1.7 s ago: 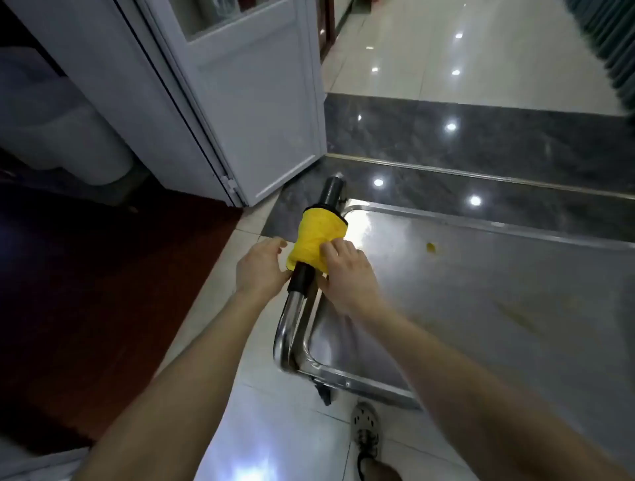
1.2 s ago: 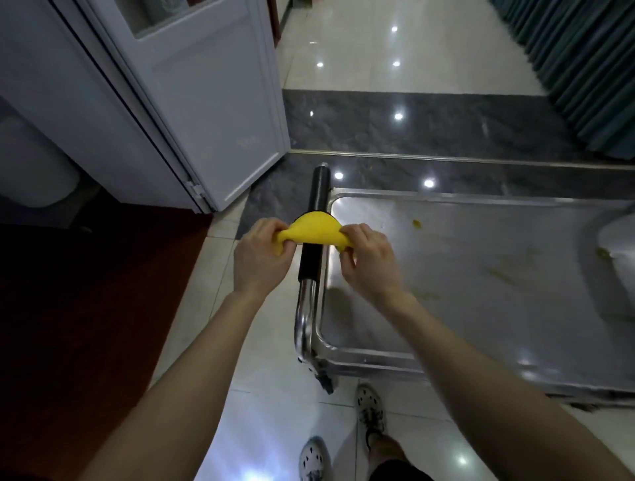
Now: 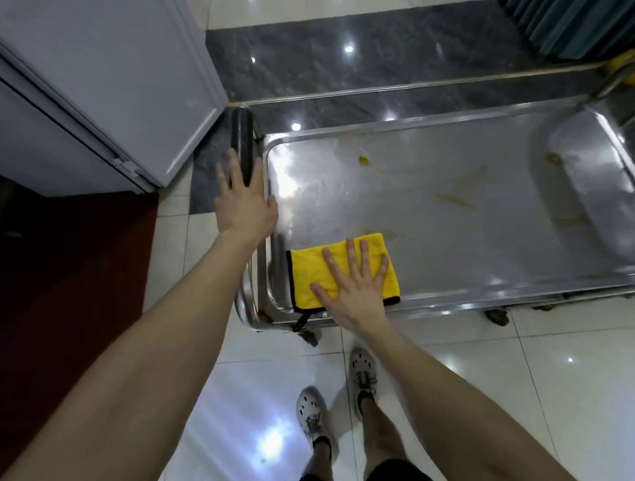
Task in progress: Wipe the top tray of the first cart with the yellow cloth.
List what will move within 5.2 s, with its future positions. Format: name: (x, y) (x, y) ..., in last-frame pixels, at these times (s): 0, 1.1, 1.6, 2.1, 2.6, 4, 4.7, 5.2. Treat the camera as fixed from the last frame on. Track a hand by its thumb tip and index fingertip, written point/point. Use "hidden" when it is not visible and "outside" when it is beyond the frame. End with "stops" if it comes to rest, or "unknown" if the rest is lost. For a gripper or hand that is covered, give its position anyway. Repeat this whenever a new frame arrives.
yellow cloth with black trim: (341, 273) (344, 162) (334, 265) (298, 153) (307, 274) (305, 220) (441, 256) (485, 185)
left hand: (272, 197)/(257, 158) (254, 199)/(253, 161) (254, 198)/(253, 162) (253, 200)/(252, 160) (255, 198)/(255, 161) (250, 196)/(249, 159) (338, 222)/(329, 178) (409, 238)/(399, 175)
right hand: (317, 285)/(331, 250) (320, 168)/(334, 146) (312, 285)/(317, 246) (274, 155)/(283, 137) (281, 289)/(285, 257) (285, 241)/(281, 214) (416, 273)/(418, 239) (467, 203)/(462, 175)

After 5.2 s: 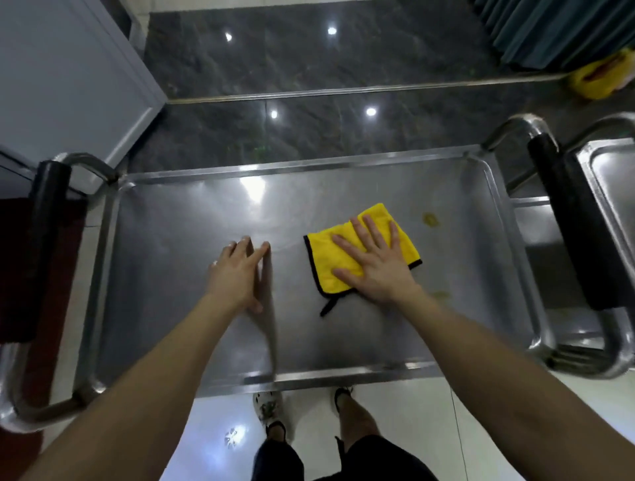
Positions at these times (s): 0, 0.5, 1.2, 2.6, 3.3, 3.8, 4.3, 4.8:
yellow cloth with black trim: (360, 250) (308, 203) (413, 325) (423, 292) (410, 156) (382, 306) (333, 180) (329, 284)
left hand: (265, 313)/(265, 237) (264, 309)/(262, 237) (272, 307)/(274, 232) (330, 293)/(325, 219) (329, 289)/(325, 214) (315, 295)/(280, 227) (280, 302)/(254, 241) (277, 302)/(252, 243)
right hand: (339, 270)/(339, 236) (284, 218)/(292, 189) (384, 340)/(394, 302) (401, 314)/(400, 274) (384, 166)/(392, 139) (362, 333)/(357, 291) (309, 196)/(312, 168) (304, 308)/(306, 270)

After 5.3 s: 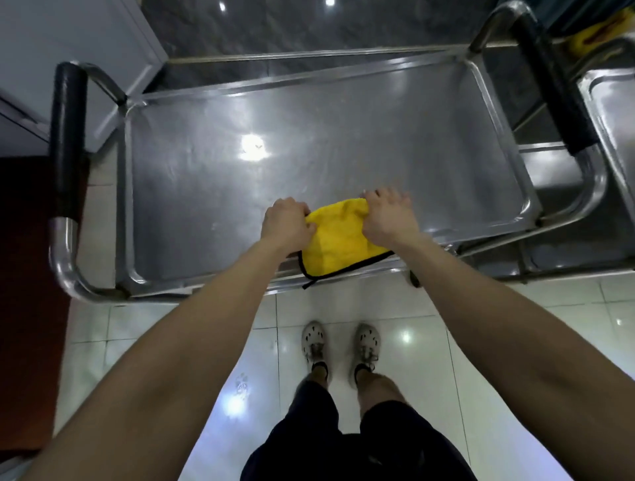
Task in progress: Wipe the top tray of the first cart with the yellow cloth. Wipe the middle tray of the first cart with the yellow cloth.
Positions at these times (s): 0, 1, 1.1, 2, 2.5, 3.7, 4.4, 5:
yellow cloth with black trim: (342, 238) (270, 363) (259, 379) (260, 365) (267, 296) (292, 234) (271, 239) (224, 211)
left hand: (314, 224)/(308, 217) (243, 377)/(243, 367) (248, 399)/(248, 389) (250, 356)/(242, 356) (238, 286)/(230, 283) (180, 254)/(185, 266) stops
right hand: (373, 222)/(368, 198) (309, 341)/(312, 344) (291, 344)/(295, 341) (292, 368)/(291, 363) (287, 278)/(295, 267) (267, 240)/(273, 216) (248, 248)/(252, 224) (196, 224)/(203, 199)

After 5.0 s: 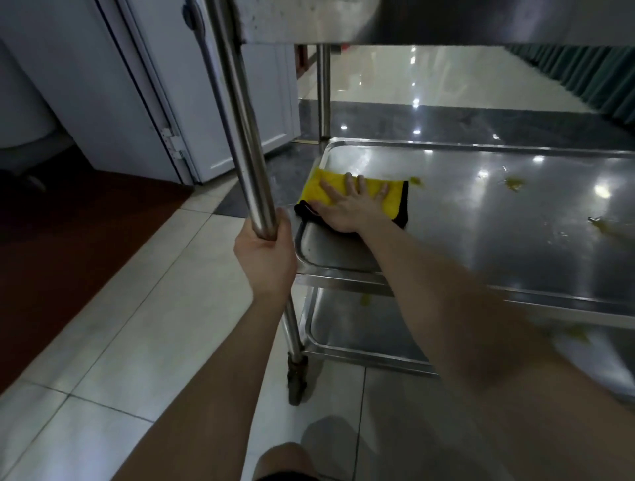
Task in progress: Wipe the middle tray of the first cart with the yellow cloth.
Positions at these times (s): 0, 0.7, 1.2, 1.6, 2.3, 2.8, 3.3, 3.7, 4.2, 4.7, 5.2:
yellow cloth with black trim: (353, 199) (511, 260) (483, 231) (347, 222) (525, 264) (627, 277) (559, 275) (617, 267) (520, 226) outside outside
left hand: (278, 212)/(270, 244) (275, 216)/(268, 247) (278, 214)/(268, 240) (275, 220)/(269, 246) (309, 241)/(281, 237) (462, 250)/(449, 244) (422, 232)/(405, 235) (447, 246)/(433, 235) (444, 246)/(432, 234) (505, 245)/(481, 227) (527, 259)/(507, 243)
right hand: (309, 200)/(326, 180) (463, 261)/(467, 226) (431, 226)/(446, 202) (302, 227)/(315, 200) (486, 271)/(476, 237) (589, 280)/(569, 244) (516, 275)/(517, 245) (573, 264)/(572, 231) (487, 225)/(488, 203) (605, 265)/(605, 235) outside

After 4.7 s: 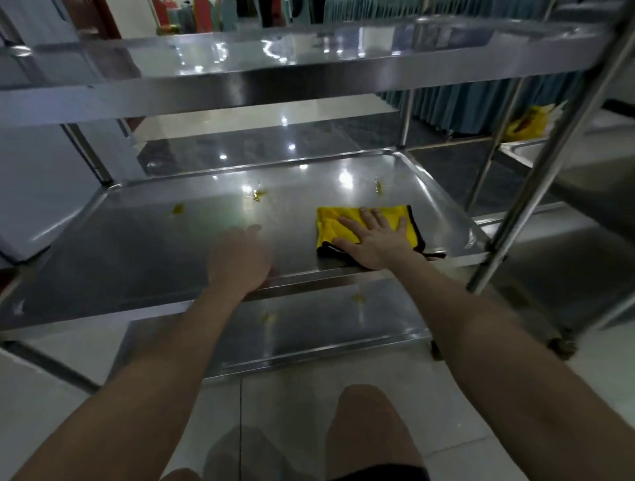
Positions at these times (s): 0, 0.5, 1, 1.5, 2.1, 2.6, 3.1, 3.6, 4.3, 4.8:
yellow cloth with black trim: (368, 231) (409, 210) (404, 211) (343, 238) (378, 209) (341, 249) (293, 215) (239, 262) (180, 242) (161, 275)
left hand: (267, 245)/(256, 234) (289, 249)/(280, 240) (291, 248)/(280, 240) (287, 247)/(279, 238) (285, 243)/(281, 238) (259, 233)/(256, 234) (174, 261)/(171, 258) (157, 255)/(161, 256) (87, 284)/(83, 277) (11, 305)/outside
right hand: (335, 237)/(342, 214) (381, 212)/(388, 195) (382, 217)/(383, 199) (323, 250)/(317, 229) (349, 213)/(357, 194) (313, 261)/(312, 235) (257, 223)/(270, 201) (205, 278)/(209, 254) (133, 257)/(154, 230) (121, 296)/(132, 269)

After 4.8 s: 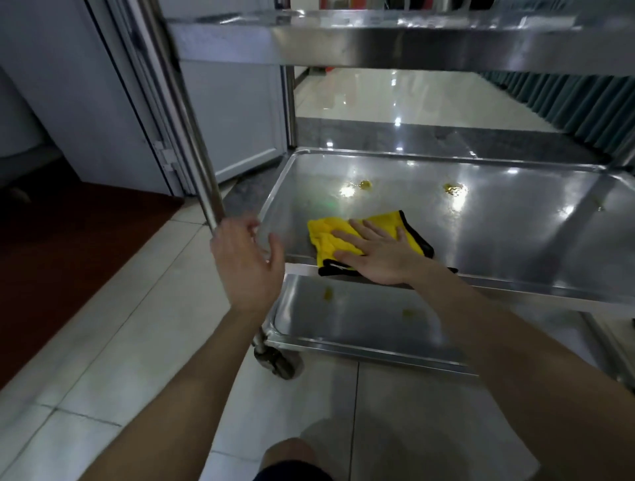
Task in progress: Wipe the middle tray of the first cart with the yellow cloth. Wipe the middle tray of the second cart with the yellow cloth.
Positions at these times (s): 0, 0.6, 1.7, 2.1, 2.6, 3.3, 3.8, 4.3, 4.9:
yellow cloth with black trim: (367, 243) (294, 219) (379, 24) hidden outside outside outside outside outside
left hand: (266, 232)/(252, 227) (215, 226)/(211, 214) outside/(237, 3) unknown
right hand: (337, 251)/(335, 229) (253, 231)/(264, 206) outside/(287, 48) unknown

